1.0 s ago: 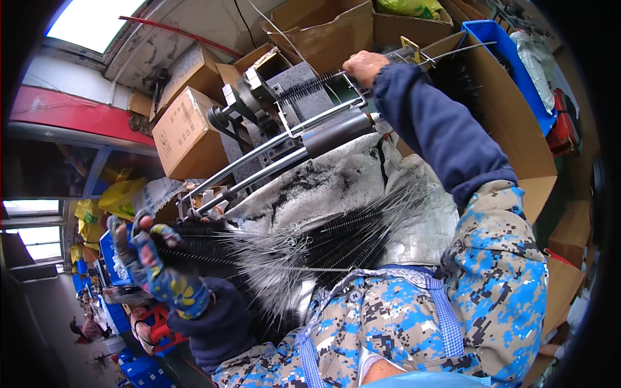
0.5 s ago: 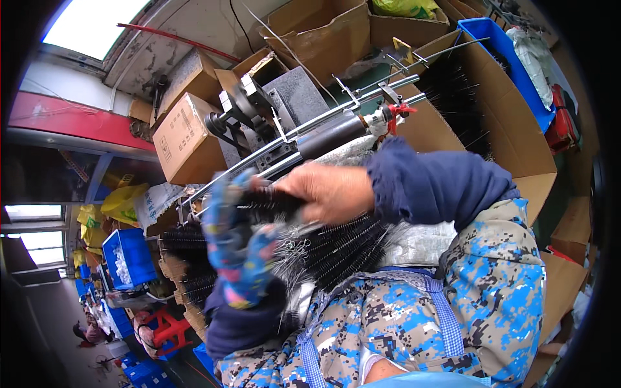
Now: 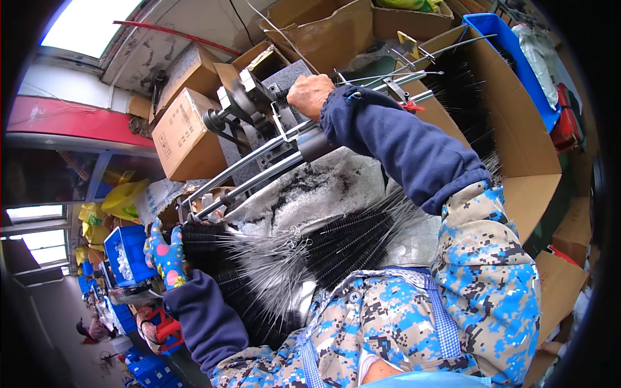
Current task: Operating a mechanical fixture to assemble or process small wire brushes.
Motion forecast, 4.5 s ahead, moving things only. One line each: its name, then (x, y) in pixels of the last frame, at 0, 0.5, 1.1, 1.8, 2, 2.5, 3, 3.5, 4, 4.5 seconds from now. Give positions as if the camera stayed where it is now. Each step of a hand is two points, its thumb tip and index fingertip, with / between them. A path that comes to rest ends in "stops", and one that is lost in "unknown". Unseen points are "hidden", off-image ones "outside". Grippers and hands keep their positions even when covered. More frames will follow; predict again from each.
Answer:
left hand: (177, 233)/(156, 220) (202, 222)/(175, 203) (251, 207)/(239, 175) (326, 185)/(320, 154) (329, 187)/(322, 155) (329, 189)/(323, 157) (333, 190)/(322, 158) (328, 193)/(323, 160) (330, 195)/(326, 161) (332, 197)/(327, 163)

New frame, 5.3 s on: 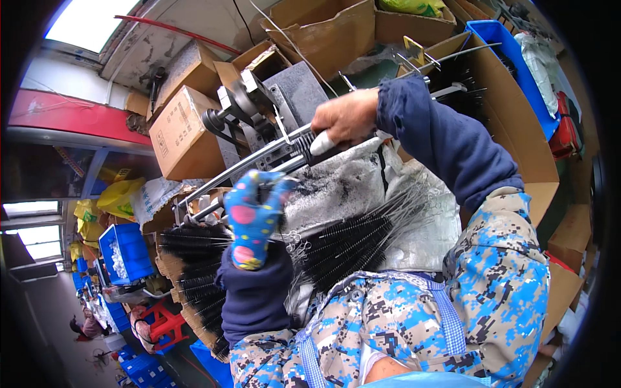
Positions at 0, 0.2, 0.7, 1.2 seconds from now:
black bristle brush with twisted wire handle: (328, 138) (322, 153) (321, 113) (314, 100)
left hand: (286, 185)/(282, 172) (284, 181)/(280, 167) (293, 165)/(281, 148) (324, 176)/(311, 147)
right hand: (315, 148)/(324, 144) (311, 174)/(323, 167) (320, 119)/(318, 115) (306, 105)/(305, 103)

